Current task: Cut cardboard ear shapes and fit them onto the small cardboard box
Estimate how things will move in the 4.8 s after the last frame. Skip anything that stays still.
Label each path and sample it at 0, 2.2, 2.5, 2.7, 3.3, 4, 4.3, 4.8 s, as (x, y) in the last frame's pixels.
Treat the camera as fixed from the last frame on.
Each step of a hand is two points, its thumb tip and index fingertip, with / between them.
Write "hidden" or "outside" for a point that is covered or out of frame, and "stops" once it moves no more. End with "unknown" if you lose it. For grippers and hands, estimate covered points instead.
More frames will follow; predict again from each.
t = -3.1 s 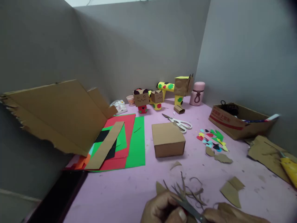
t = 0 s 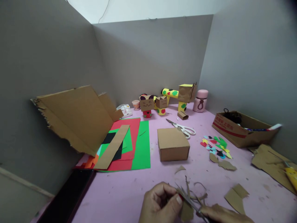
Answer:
black-handled scissors: hidden hidden (227, 176) (222, 178) (225, 183) (245, 187) stops
cardboard ear shape: (187, 211) (178, 194) (169, 189) (166, 184) (152, 174) (149, 175) (145, 155) (166, 139)
cardboard ear shape: (167, 195) (167, 195) (167, 195) (167, 195) (167, 195) (181, 157) (187, 141) (175, 140)
left hand: (184, 196)/(180, 203) (178, 187)/(173, 191) (166, 178)/(160, 165) (162, 178)/(161, 171) (150, 163)/(151, 160) (149, 165)/(150, 163) (142, 147)/(144, 146) (163, 142)/(165, 131)

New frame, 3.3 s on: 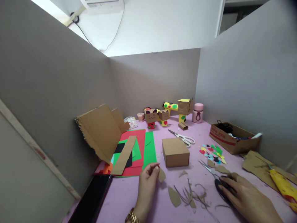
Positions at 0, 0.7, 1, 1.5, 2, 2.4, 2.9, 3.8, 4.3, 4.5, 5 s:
black-handled scissors: (218, 180) (225, 175) stops
cardboard ear shape: (161, 175) (159, 175) (156, 159) (171, 146) stops
cardboard ear shape: (174, 197) (185, 160) (189, 146) (180, 145) (179, 145) (180, 146) (179, 145) (182, 146) stops
left hand: (159, 166)/(160, 164) (159, 167)/(159, 166) (154, 152)/(154, 152) (169, 149)/(170, 140) (168, 148)/(170, 149) (168, 149)/(169, 152) (169, 151)/(169, 154) (170, 152)/(171, 154) stops
right hand: (221, 184)/(218, 181) (174, 199)/(168, 198) (188, 142)/(186, 144) (182, 146)/(179, 142) (180, 147)/(179, 146) (182, 146)/(182, 150) (181, 146)/(181, 149) (183, 149)/(183, 151) (184, 150)/(186, 153) stops

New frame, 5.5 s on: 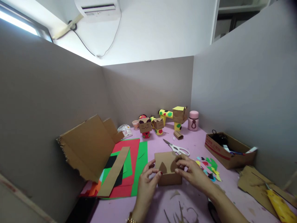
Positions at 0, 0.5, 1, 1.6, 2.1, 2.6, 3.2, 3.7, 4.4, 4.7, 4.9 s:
cardboard ear shape: (163, 168) (162, 167) (162, 166) (162, 165) (146, 170) (150, 177) stops
cardboard ear shape: (174, 167) (173, 165) (172, 166) (172, 166) (179, 158) (180, 180) (184, 199) (188, 205) (182, 201) (183, 206) (185, 208)
left hand: (160, 171)/(161, 174) (160, 171)/(161, 174) (160, 171)/(161, 173) (160, 171)/(161, 174) (147, 172)/(147, 178) (166, 180)/(166, 182) (182, 195)/(189, 215) (194, 214)/(190, 217) (183, 196)/(188, 207) (187, 202)/(186, 206) unknown
right hand: (176, 170)/(177, 173) (175, 170)/(177, 173) (173, 168)/(170, 162) (172, 167)/(170, 163) (181, 160)/(179, 164) (181, 182)/(181, 193) (185, 197)/(189, 214) (184, 203)/(189, 219) unknown

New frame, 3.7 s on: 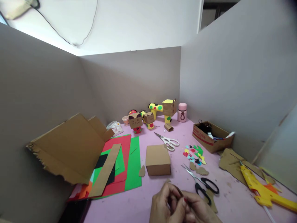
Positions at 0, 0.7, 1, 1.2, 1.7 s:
cardboard ear shape: (178, 192) (171, 190) (173, 194) (175, 196) (172, 193)
left hand: (183, 199)/(179, 202) (172, 186)/(177, 194) (176, 190)/(176, 194) unknown

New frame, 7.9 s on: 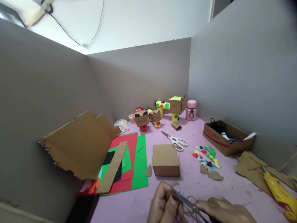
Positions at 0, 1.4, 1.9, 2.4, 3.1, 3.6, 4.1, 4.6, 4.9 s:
black-handled scissors: hidden hidden hidden (205, 190) (213, 196) (213, 200) (211, 202) stops
cardboard ear shape: hidden hidden hidden (174, 192) (176, 186) (174, 196) (174, 189) (173, 172) (173, 159)

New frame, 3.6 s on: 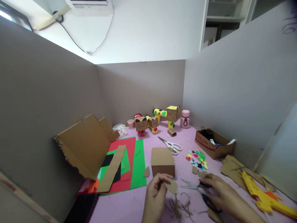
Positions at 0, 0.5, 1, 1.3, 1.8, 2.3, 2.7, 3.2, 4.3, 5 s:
black-handled scissors: (202, 193) (198, 179) stops
cardboard ear shape: (147, 173) (147, 173) (147, 173) (146, 170) (144, 166) (143, 162) (156, 162) stops
cardboard ear shape: (171, 186) (171, 182) (170, 168) (170, 159) (170, 160) stops
left hand: (168, 180)/(170, 186) (167, 179)/(171, 175) (163, 174)/(165, 175) (148, 169)/(150, 169) (148, 169)/(146, 167) (143, 159)/(143, 162) (154, 160)/(154, 162) (153, 160)/(154, 160) (154, 161)/(156, 160) (154, 162)/(155, 161)
right hand: (211, 192)/(199, 181) (173, 183)/(174, 189) (171, 169)/(171, 175) (172, 157)/(170, 159) (172, 160)/(170, 163) (172, 161)/(171, 163) (172, 161)/(170, 163) (171, 161)/(169, 164) (171, 162)/(168, 163) (171, 162)/(169, 165)

